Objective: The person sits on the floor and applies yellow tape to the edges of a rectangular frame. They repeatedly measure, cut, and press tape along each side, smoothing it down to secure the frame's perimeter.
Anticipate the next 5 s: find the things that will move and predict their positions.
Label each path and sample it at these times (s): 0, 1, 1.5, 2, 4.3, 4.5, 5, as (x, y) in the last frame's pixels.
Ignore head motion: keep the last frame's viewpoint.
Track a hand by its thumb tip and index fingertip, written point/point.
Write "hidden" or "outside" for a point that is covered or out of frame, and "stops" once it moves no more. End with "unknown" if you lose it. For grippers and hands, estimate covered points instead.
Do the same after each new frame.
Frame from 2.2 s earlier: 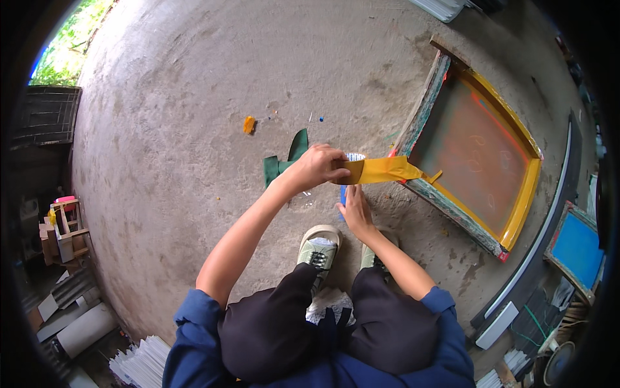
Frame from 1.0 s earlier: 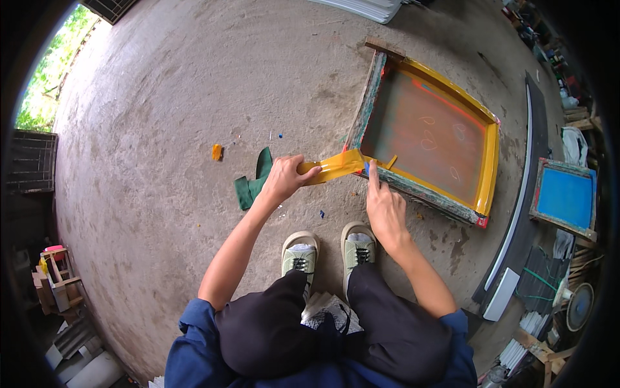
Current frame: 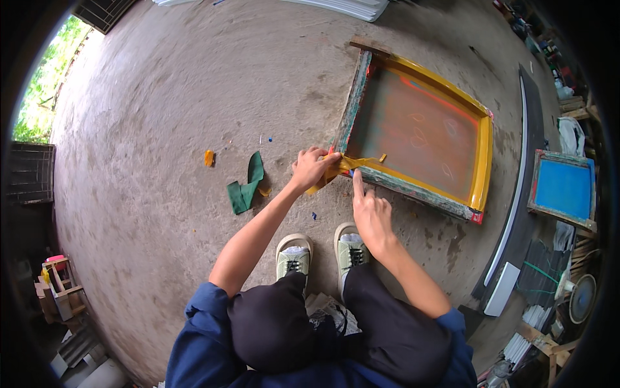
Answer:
blue utility knife: (354, 175) (370, 139) (407, 116) (466, 108) (453, 185) (336, 199) (315, 210)
small scrap of yellow tape: (362, 163) (357, 163) (380, 134) (404, 116) (265, 154) (242, 179) (249, 184)
left hand: (339, 156)/(330, 157) (344, 166)/(331, 159) (340, 162)/(320, 144) (407, 129)/(390, 119) (263, 160)/(258, 150) (236, 180)/(230, 178) (239, 180)/(239, 177)
right hand: (363, 201)/(361, 169) (361, 159)/(373, 151) (385, 139)/(397, 132) (415, 137)/(439, 120) (429, 183)/(435, 178) (328, 212)/(342, 201) (319, 214)/(319, 200)

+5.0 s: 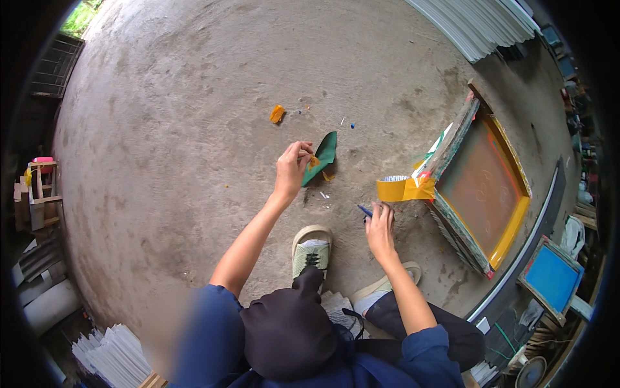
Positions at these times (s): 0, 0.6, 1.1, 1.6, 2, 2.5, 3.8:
roll of yellow tape: (392, 189) (392, 189) (391, 180) (428, 191) (501, 252) (468, 197) (418, 180)
long strip of yellow tape: hidden hidden hidden hidden hidden (498, 250) (456, 226)
small scrap of yellow tape: (314, 161) hidden hidden (329, 195) stops
left hand: (308, 153)/(309, 150) (371, 182)/(370, 166) (389, 193)/(380, 179) (420, 210)/(418, 187) (493, 270)/(486, 235) (473, 206)/(457, 177) (429, 168)/(405, 162)
right hand: (368, 217)/(374, 205) (442, 193)/(446, 184) (426, 194)/(432, 176) (438, 194)/(443, 189) (522, 250)/(521, 245) (514, 282)/(513, 280) (479, 256)/(489, 262)

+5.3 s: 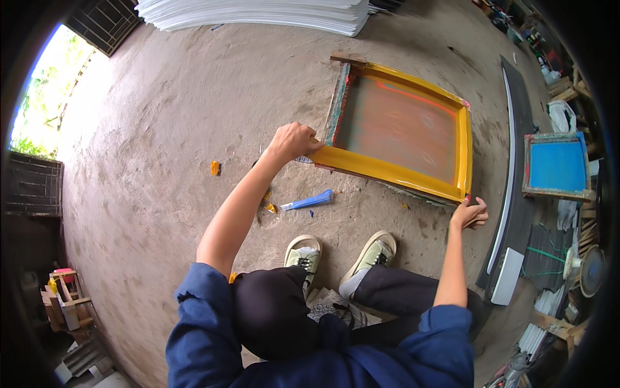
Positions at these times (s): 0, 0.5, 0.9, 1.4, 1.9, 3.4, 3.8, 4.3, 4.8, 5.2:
roll of yellow tape: (307, 153) (288, 145) (289, 145) (287, 148) (290, 146) (280, 167) (291, 182) (286, 183) stops
blue utility knife: (309, 201) (309, 201) (306, 202) (321, 213) (337, 172) (325, 201) (325, 213) stops
left hand: (322, 144)/(308, 140) (323, 149)/(313, 146) (326, 157)/(314, 150) (325, 157)/(313, 153) (330, 152)/(314, 147) (285, 185)/(279, 172) (300, 174)/(295, 163) (327, 154)/(326, 148) (320, 158)/(318, 154) (319, 146)/(313, 142)
right hand: (468, 200)/(479, 199) (345, 174)/(336, 158) (321, 208)/(316, 197) (332, 219)/(332, 211) (331, 181)/(342, 178) (321, 211)/(330, 203) (376, 227)/(375, 213) (467, 199)/(467, 193) (456, 191)/(458, 188) (457, 192)/(459, 189)

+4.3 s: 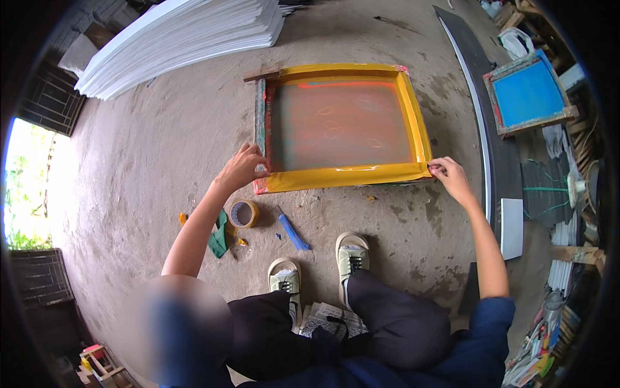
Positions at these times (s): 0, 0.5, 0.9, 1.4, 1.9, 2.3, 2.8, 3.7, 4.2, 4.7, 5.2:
long strip of yellow tape: (347, 177) (343, 175) (341, 171) (344, 172) (341, 152) (341, 104) (333, 98) (374, 124) (361, 131) (357, 132) (367, 121)
left hand: (268, 176)/(266, 170) (261, 184)/(259, 180) (258, 172)/(252, 169) (263, 169)/(258, 166) (263, 169)/(259, 167) (271, 154)/(266, 153) (207, 136)/(218, 137) (248, 162)/(257, 163) (243, 167)/(249, 172) (226, 161)/(234, 163) (235, 149)/(224, 136)
right hand: (434, 170)/(431, 163) (420, 164)/(422, 160) (421, 165)/(422, 161) (428, 169)/(436, 151) (433, 126)/(431, 123) (447, 57)/(443, 49) (488, 102)/(489, 90) (502, 112)/(495, 97) (494, 113)/(487, 92) (512, 131)/(492, 104) (492, 120)/(496, 106)

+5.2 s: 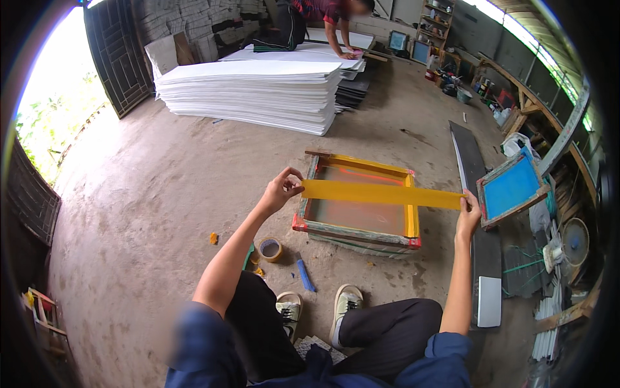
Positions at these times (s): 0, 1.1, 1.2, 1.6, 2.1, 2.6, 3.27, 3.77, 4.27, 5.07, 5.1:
long strip of yellow tape: (382, 194) (377, 193) (380, 193) (381, 189) (394, 192) (366, 213) (355, 242) (358, 243) (357, 233) (356, 238) (356, 238)
left hand: (303, 189)/(299, 179) (299, 175)/(296, 170) (301, 175)/(296, 171) (295, 166)/(290, 164) (307, 172)/(302, 173) (300, 197)/(295, 196) (301, 226)/(297, 226) (299, 226)/(295, 229) (300, 216)/(298, 215) (300, 225)/(302, 222) (299, 225)/(302, 222)
right hand: (460, 197)/(464, 188) (456, 199)/(455, 196) (457, 199)/(456, 198) (459, 193)/(458, 190) (463, 199)/(464, 198) (433, 216)/(433, 214) (422, 246)/(422, 246) (425, 249)/(425, 249) (418, 237)/(417, 236) (413, 242)/(414, 241) (414, 242)/(414, 241)

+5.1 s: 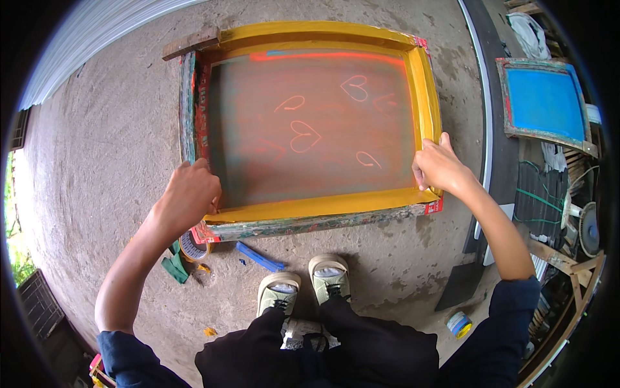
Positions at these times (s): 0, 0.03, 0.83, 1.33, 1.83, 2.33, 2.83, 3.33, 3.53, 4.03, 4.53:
long strip of yellow tape: (320, 207) (320, 206) (321, 202) (314, 202) (318, 200) (318, 196) (328, 195) (321, 195) (315, 199) (315, 196) (326, 200)
left hand: (210, 211)/(211, 202) (210, 211)/(211, 201) (205, 202)/(211, 200) (220, 208)/(219, 202) (225, 203)/(218, 200) (218, 199)/(217, 186) (219, 230)/(231, 182) (228, 226)/(224, 168) (266, 234)/(254, 153) (226, 232)/(245, 170) (216, 220)/(218, 192)
right hand: (425, 183)/(427, 186) (425, 183)/(427, 185) (428, 190)/(425, 187) (430, 193)/(428, 188) (433, 190)/(430, 188) (433, 182)/(429, 178) (429, 209)/(418, 164) (422, 207)/(422, 157) (374, 219)/(363, 157) (407, 208)/(401, 158) (434, 198)/(436, 178)

